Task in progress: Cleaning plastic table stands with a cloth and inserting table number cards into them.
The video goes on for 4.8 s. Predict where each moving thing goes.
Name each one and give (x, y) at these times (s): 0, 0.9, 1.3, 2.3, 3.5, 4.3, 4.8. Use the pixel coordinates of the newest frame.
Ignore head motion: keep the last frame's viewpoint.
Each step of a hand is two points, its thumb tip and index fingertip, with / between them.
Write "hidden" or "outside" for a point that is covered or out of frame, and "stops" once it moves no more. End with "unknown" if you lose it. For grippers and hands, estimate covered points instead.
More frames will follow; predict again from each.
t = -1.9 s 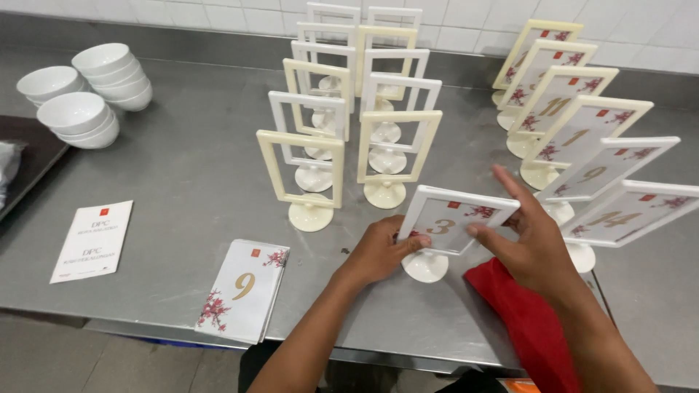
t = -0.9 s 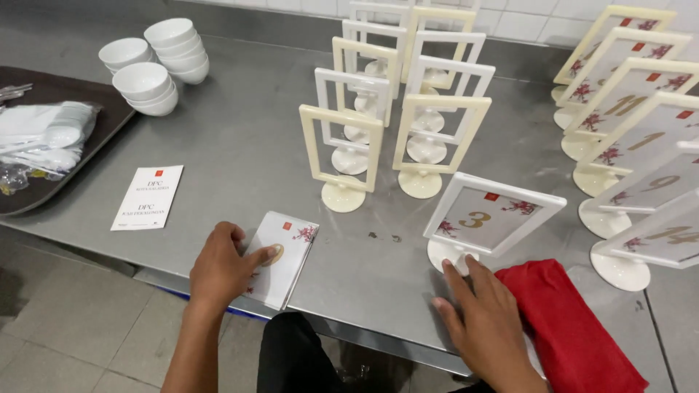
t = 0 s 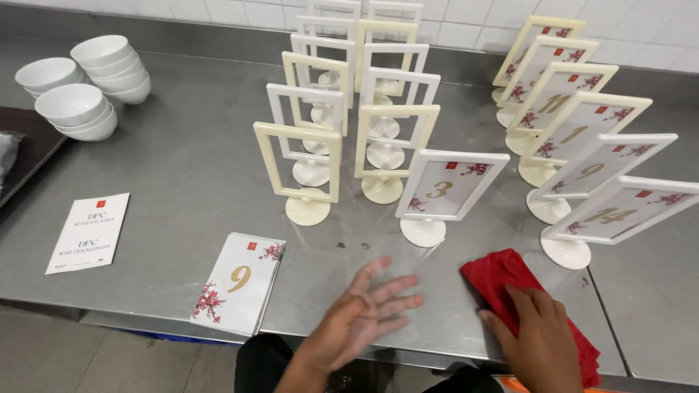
red cloth: (522, 306) (465, 289) (483, 290) (495, 288) (459, 293) (458, 297) (502, 297)
clear plastic sheet: (369, 308) (472, 303) hidden hidden (481, 294) (483, 299) (463, 309)
left hand: (377, 304)/(390, 261) (429, 262)/(480, 259) (456, 276)/(491, 276) (439, 255)/(480, 252) (445, 253)/(483, 255) (445, 256)/(489, 260) (450, 257)/(493, 272)
right hand: (488, 315)/(511, 286) (461, 285)/(460, 266) (472, 282)/(465, 268) (476, 283)/(469, 251) (445, 300)/(440, 271) (440, 298)/(434, 273) (484, 305)/(482, 276)

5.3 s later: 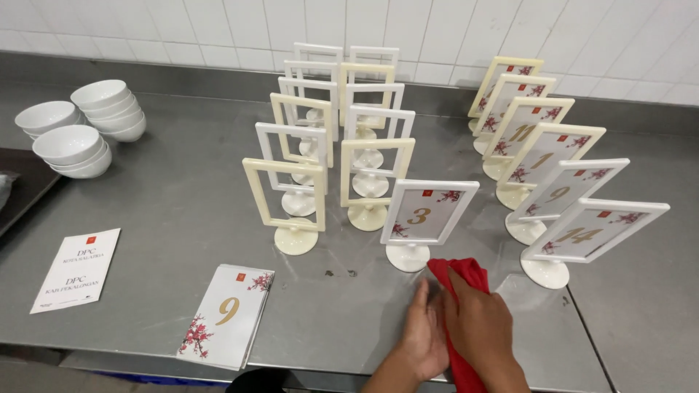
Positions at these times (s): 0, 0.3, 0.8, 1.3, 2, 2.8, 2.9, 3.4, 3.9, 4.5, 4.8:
red cloth: (459, 300) (466, 312) (475, 309) (448, 302) (453, 304) (479, 311) (490, 316) (501, 316) (506, 318) (457, 303) (487, 301)
clear plastic sheet: (447, 320) (447, 315) (447, 320) (441, 318) (433, 315) (457, 317) (470, 316) (491, 311) (485, 316) (476, 316) (459, 309)
left hand: (427, 278)/(475, 282) (420, 277)/(463, 284) (419, 280)/(465, 283) (418, 279)/(465, 277) (418, 284)/(459, 280) (446, 288)/(466, 276) (464, 293)/(465, 279) (492, 301)/(480, 297) (464, 289)/(479, 277) (458, 285)/(489, 283) (442, 283)/(483, 274)
right hand: (449, 294)/(445, 271) (451, 332)/(451, 303) (467, 300)/(464, 285) (436, 287)/(429, 271) (444, 292)/(444, 279) (475, 296)/(471, 284) (489, 299)/(485, 292) (503, 295)/(499, 315) (510, 311)/(506, 302) (460, 322)/(456, 295) (481, 295)/(477, 281)

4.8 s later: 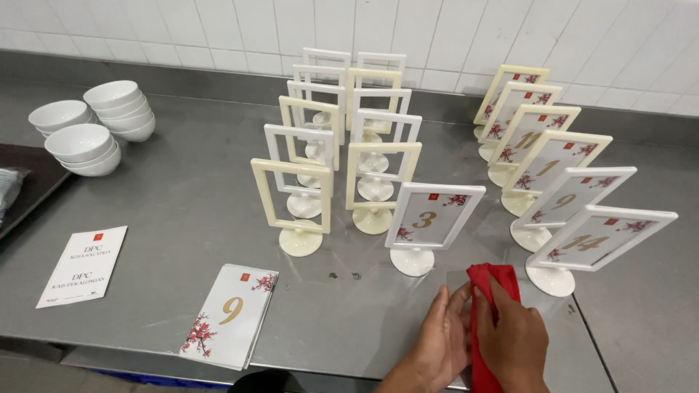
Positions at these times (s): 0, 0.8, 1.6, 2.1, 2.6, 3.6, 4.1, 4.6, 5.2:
red cloth: (489, 303) (485, 310) (488, 321) (488, 313) (469, 303) (477, 309) (448, 311) (455, 321) (494, 313)
clear plastic sheet: (461, 311) (457, 325) (456, 329) (459, 319) (456, 319) (451, 320) (460, 309) (451, 313) (406, 306)
left hand: (444, 285)/(485, 276) (428, 282)/(476, 283) (422, 278)/(476, 283) (444, 288)/(480, 284) (438, 287)/(482, 290) (420, 287)/(472, 283) (419, 284)/(475, 293) (407, 276)/(455, 272) (406, 295)/(423, 279)
right hand: (483, 298)/(479, 284) (476, 323)/(475, 300) (468, 330)/(469, 306) (478, 300)/(479, 290) (458, 293)/(458, 278) (470, 294)/(471, 295) (439, 309)/(436, 290) (432, 335)/(430, 310) (491, 332)/(468, 307)

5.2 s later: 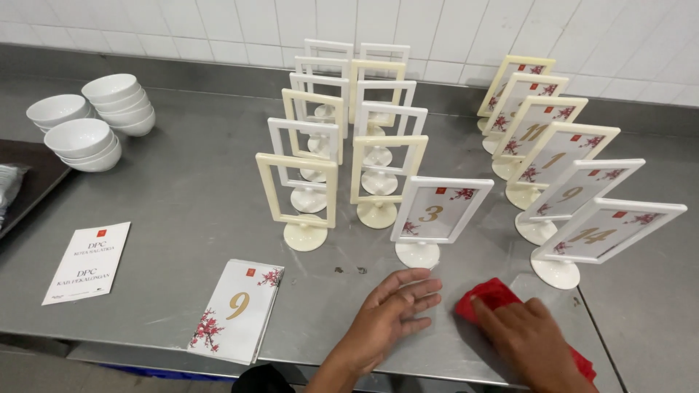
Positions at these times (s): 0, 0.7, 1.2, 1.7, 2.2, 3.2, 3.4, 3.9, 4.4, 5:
white table stand with number 3 card: (437, 214) (437, 214) (437, 214) (447, 224) (450, 228) (453, 229) (453, 227) (451, 225) (457, 235) (466, 282)
clear plastic sheet: (413, 303) (422, 303) (517, 312) (570, 218) (533, 178) (520, 188) (511, 193) (511, 179) (559, 253) (639, 354)
left hand: (412, 293)/(429, 276) (413, 300)/(435, 281) (440, 245)/(420, 204) (440, 186)/(440, 203) (441, 198)/(442, 211) (444, 197)/(445, 208) (449, 201)/(446, 208) (448, 200)/(444, 205) (454, 236)/(455, 234) (433, 306)/(470, 294)
right hand: (496, 328)/(473, 304) (480, 352)/(476, 318) (519, 327)/(516, 319) (573, 224)/(577, 220) (525, 188)/(527, 184) (514, 192)/(518, 188) (507, 197)/(507, 189) (502, 190)/(497, 184) (512, 240)/(510, 229) (612, 353)/(621, 341)

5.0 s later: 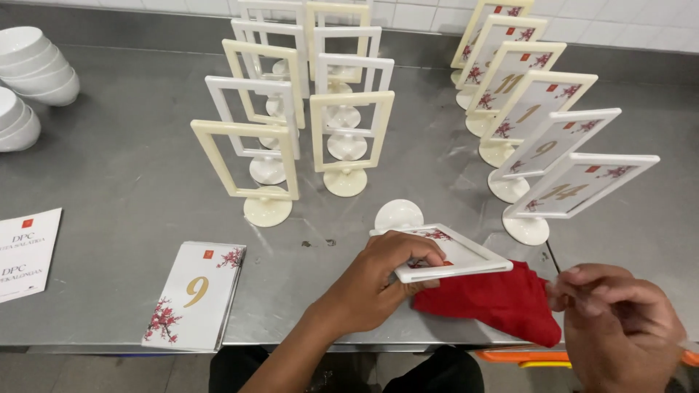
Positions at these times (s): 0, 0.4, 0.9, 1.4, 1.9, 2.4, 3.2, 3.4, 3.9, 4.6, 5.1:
clear plastic sheet: (606, 311) (548, 345) (549, 347) (539, 346) (533, 341) (530, 337) (505, 337) (501, 338) (493, 339) (470, 335) (464, 341)
left hand: (402, 281)/(439, 267) (422, 282)/(439, 273) (424, 283)/(440, 274) (423, 285)/(439, 274) (428, 283)/(442, 275) (421, 281)/(443, 268) (429, 278)/(443, 263) (428, 278)/(443, 264) (428, 278)/(442, 264) (426, 279)/(433, 261) (432, 285)/(433, 265)
right hand: (580, 311)/(589, 300) (535, 312)/(530, 314) (541, 318)/(530, 313) (528, 305)/(523, 308) (508, 286)/(506, 287) (519, 291)/(513, 285) (545, 338)/(532, 298) (544, 339)/(525, 298) (533, 341)/(517, 300) (507, 309)/(492, 291) (477, 315)/(457, 290)

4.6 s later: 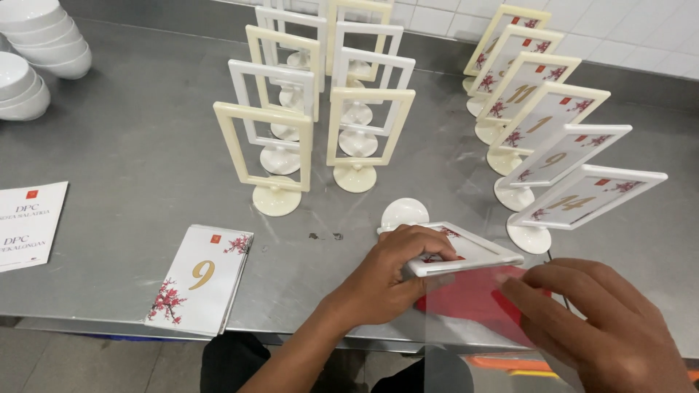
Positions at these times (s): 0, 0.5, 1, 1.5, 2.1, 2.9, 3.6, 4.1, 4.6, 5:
white table stand with number 3 card: (450, 247) (449, 250) (447, 250) (448, 253) (443, 266) (445, 266) (441, 264) stops
clear plastic sheet: (486, 333) (482, 338) (474, 336) (503, 343) (498, 367) (502, 370) (538, 366) (549, 366) (540, 367) (516, 363)
left hand: (444, 276)/(453, 258) (449, 282)/(452, 262) (446, 286)/(452, 266) (461, 292)/(456, 274) (461, 323)/(463, 297) (458, 316)/(465, 291) (446, 305)/(454, 279) (442, 306)/(450, 280) stops
right hand: (523, 310)/(511, 291) (496, 313)/(478, 287) (487, 316)/(476, 293) (495, 309)/(494, 288) (487, 325)/(492, 321) (507, 343)/(505, 321) (549, 378)/(524, 315) (546, 374)/(522, 321) (557, 380)/(526, 326) (541, 377)/(511, 326)

